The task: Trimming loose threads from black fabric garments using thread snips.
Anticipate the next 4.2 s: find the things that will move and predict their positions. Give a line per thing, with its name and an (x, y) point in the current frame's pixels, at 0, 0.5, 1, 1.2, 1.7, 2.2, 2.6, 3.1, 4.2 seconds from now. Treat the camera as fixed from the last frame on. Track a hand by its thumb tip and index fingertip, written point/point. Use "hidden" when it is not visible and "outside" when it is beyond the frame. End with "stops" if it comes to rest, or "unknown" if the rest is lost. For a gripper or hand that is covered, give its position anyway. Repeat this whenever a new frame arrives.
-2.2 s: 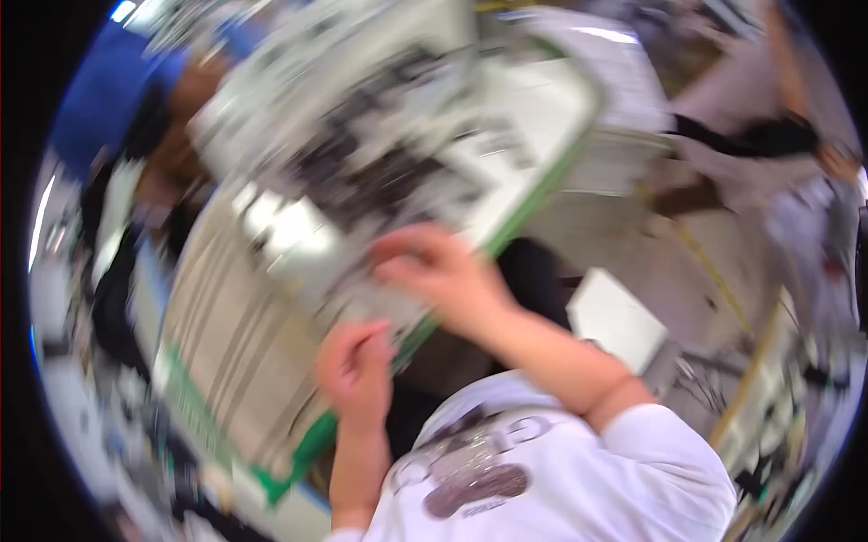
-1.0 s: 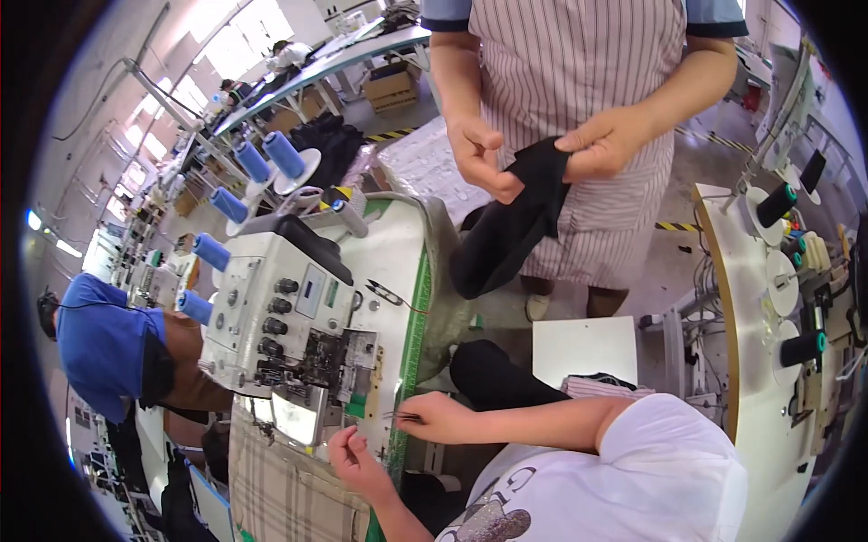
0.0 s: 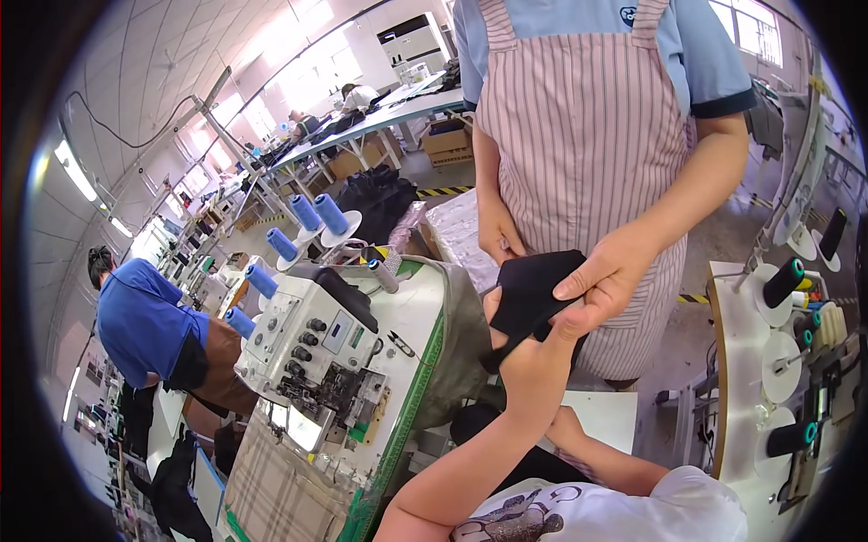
black fabric piece: (538, 291) (525, 316) (538, 353) (530, 357) (479, 416) (465, 447) (471, 446) (469, 449) (470, 426)
metal tweezers: (536, 422) (541, 423) (545, 425) (539, 430) (489, 369) (468, 387) (476, 390) (477, 396) (493, 389)
left hand: (561, 305)/(542, 288) (526, 318)/(536, 336) (523, 332)/(505, 313) (502, 338)/(493, 326) (450, 398)/(457, 393) (415, 418)/(433, 419) (429, 418)/(439, 422) (437, 429)/(444, 430) (455, 424)/(444, 422)
right hand: (534, 417)/(537, 417) (535, 421)/(537, 420) (534, 425)/(538, 425) (531, 436)/(533, 438) (482, 386)/(477, 377) (445, 408)/(450, 405) (453, 411)/(458, 411) (451, 416)/(457, 418) (466, 411)/(465, 408)

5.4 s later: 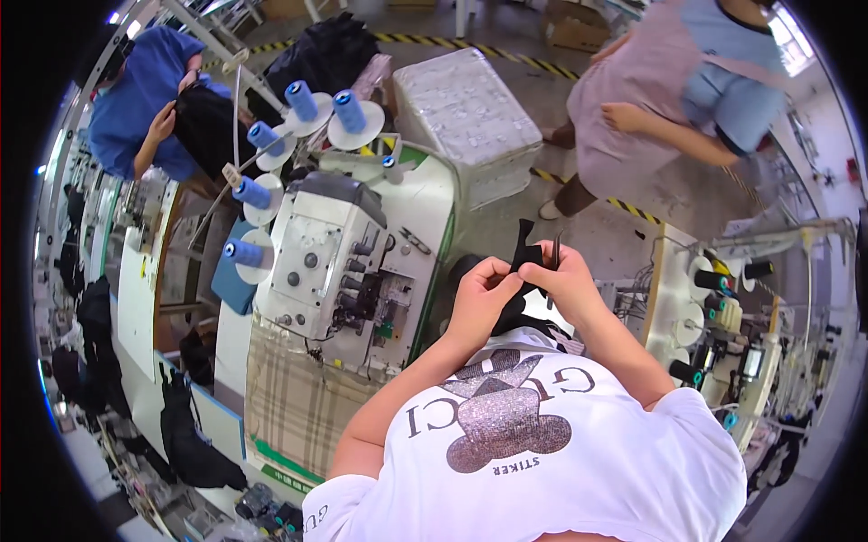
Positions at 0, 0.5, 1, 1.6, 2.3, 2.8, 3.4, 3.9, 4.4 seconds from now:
black fabric piece: (523, 268) (573, 238) (613, 86) (646, 43) (655, 40) (659, 64) (674, 44) (677, 55) (683, 64)
metal tweezers: (556, 252) (612, 218) (636, 84) (683, 54) (694, 49) (695, 75) (702, 67) (705, 74) (709, 79)
left hand: (517, 274)/(516, 278) (560, 225)/(563, 229) (604, 90)/(602, 84) (645, 61)/(649, 51) (643, 50)/(650, 40) (649, 63)/(647, 64) (674, 53)/(678, 48) (687, 72)/(693, 65) (690, 78)/(693, 72)
right hand: (523, 268)/(529, 262) (578, 217)/(583, 222) (614, 88)/(616, 85) (661, 50)/(661, 49) (675, 44)/(674, 44) (678, 67)/(677, 66) (693, 60)/(691, 57) (695, 66)/(697, 70) (701, 73)/(704, 78)

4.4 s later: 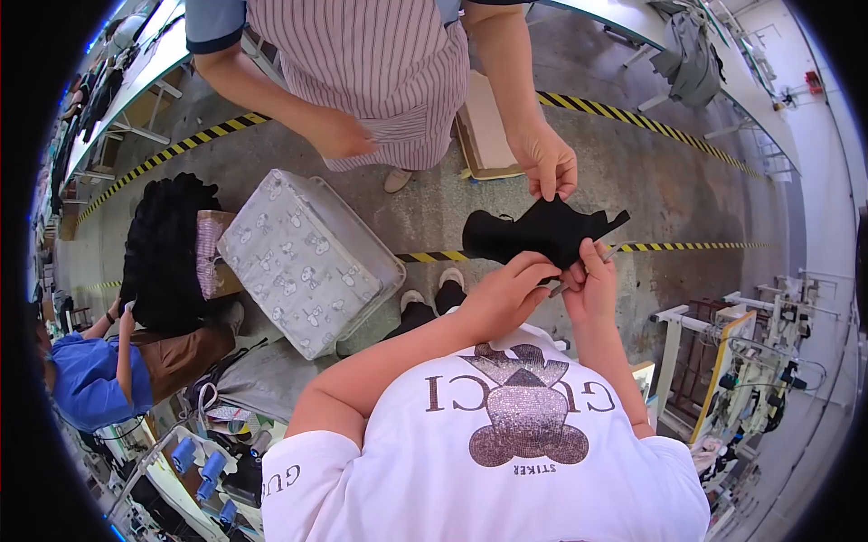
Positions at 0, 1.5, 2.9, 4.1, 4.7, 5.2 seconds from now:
black fabric piece: (540, 234) (514, 266) (452, 253) (485, 281) (472, 292) (489, 279)
metal tweezers: (605, 253) (606, 299) (598, 292) (592, 305) (585, 292) (601, 273)
left hand: (544, 294)/(556, 275) (513, 239)/(517, 239) (574, 298)/(574, 291) (485, 251)/(488, 248) (476, 267)/(484, 256) (481, 294)/(494, 301)
right hand: (587, 238)/(591, 252) (594, 273)/(591, 275) (588, 285)/(589, 295) (575, 284)/(571, 301) (555, 275)/(554, 277) (554, 274)/(568, 254)

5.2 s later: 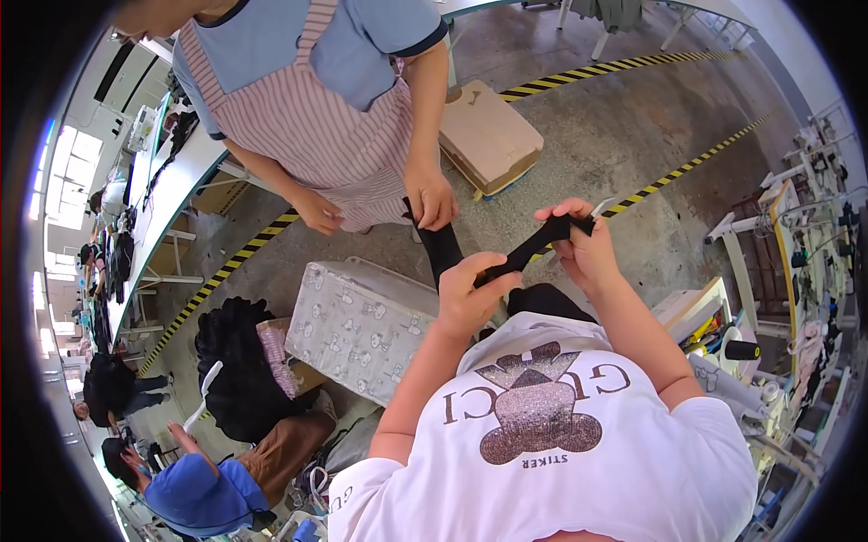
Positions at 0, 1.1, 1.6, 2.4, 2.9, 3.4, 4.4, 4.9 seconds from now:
black fabric piece: (505, 263) (635, 87) (646, 72) (589, 124) (693, 163) (780, 279) (771, 361) (766, 368)
metal tweezers: (597, 211) (671, 53) (708, 24) (648, 119) hidden hidden (714, 419) (710, 420)
left hand: (503, 278)/(514, 278) (616, 72)/(602, 55) (603, 53)/(604, 54) (600, 101)/(596, 103) (677, 165)/(671, 159) (769, 253)/(774, 257) (775, 345)/(775, 348) (774, 366)/(773, 367)
right hand: (560, 234)/(559, 210) (646, 49)/(643, 50) (685, 14)/(684, 15) (637, 107)/(641, 113) (720, 179)/(715, 181) (783, 260)/(781, 263) (709, 408)/(707, 413) (717, 398)/(715, 404)

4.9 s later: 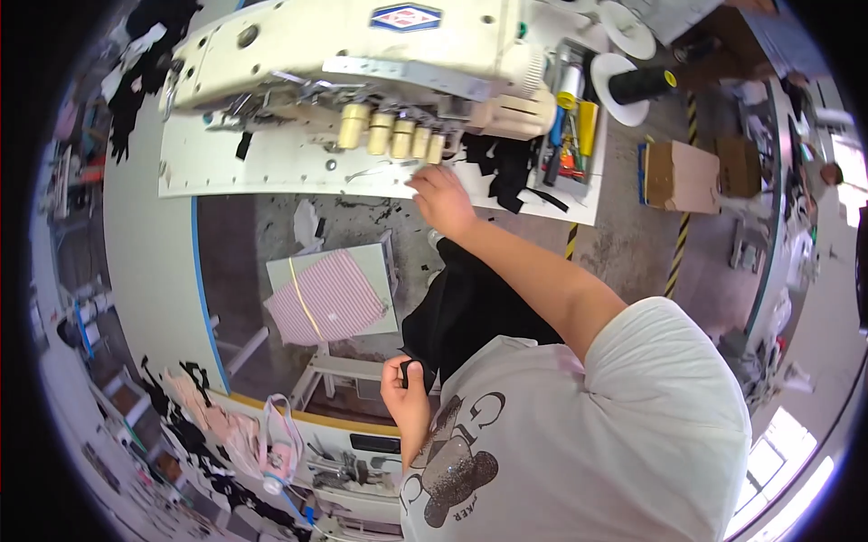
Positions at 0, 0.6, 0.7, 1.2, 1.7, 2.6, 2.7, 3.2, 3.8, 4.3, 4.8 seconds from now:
black fabric piece: (423, 339) (451, 325) (452, 320) (390, 321) (331, 401) (265, 359) (260, 347) (273, 312) (513, 304) (734, 245) (748, 90)
metal tweezers: (364, 173) (364, 173) (364, 173) (364, 173) (364, 173) (364, 173) (364, 173) (372, 171) (500, 285) (709, 187) (712, 122)
left hand: (416, 363)/(412, 361) (447, 356)/(440, 350) (445, 350)/(437, 345) (409, 341)/(403, 331) (330, 363)/(325, 365) (264, 371)/(264, 371) (264, 360)/(265, 360) (275, 330)/(275, 332) (564, 340)/(562, 333) (733, 234)/(729, 228) (756, 97)/(747, 95)
right hand: (422, 195)/(416, 183) (601, 169)/(599, 161) (594, 170)/(593, 162) (423, 235)/(428, 229) (314, 289)/(299, 292) (341, 251)/(344, 247) (354, 255)/(356, 251) (393, 178)/(387, 165) (514, 292)/(509, 280) (702, 194)/(698, 193) (715, 128)/(711, 126)

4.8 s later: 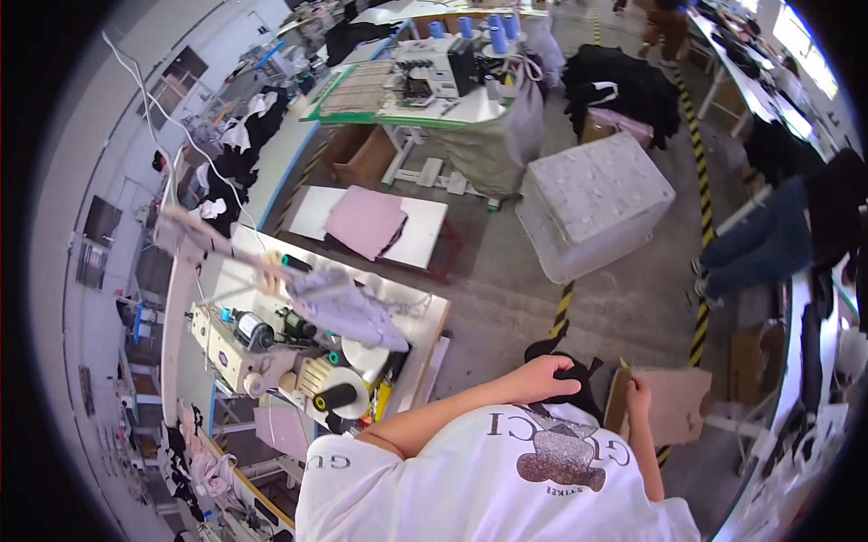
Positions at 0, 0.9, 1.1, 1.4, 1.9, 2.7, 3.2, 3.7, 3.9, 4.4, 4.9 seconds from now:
black fabric piece: (570, 374) (440, 105) (442, 97) (446, 98) (427, 114) (401, 122) (413, 125) stops
metal tweezers: (628, 373) (480, 112) (481, 105) stops
black thread snips: hidden (453, 99) (453, 99) (456, 101) (461, 110) (408, 109) (420, 115) stops
left hand: (576, 386)/(573, 379) (438, 106)/(442, 108) (438, 96)/(442, 97) (441, 96)/(447, 96) (427, 112)/(430, 109) (403, 124)/(398, 120) (413, 125)/(410, 120) (418, 129)/(416, 125) stops
right hand: (630, 381)/(631, 376) (488, 118)/(488, 116) (489, 112)/(488, 107) (450, 115)/(453, 109) (465, 120)/(467, 115) (408, 116)/(410, 118) (418, 123)/(420, 124) (423, 138)/(437, 122) (413, 139)/(426, 120) (418, 136)/(422, 123) (420, 136)/(425, 124)

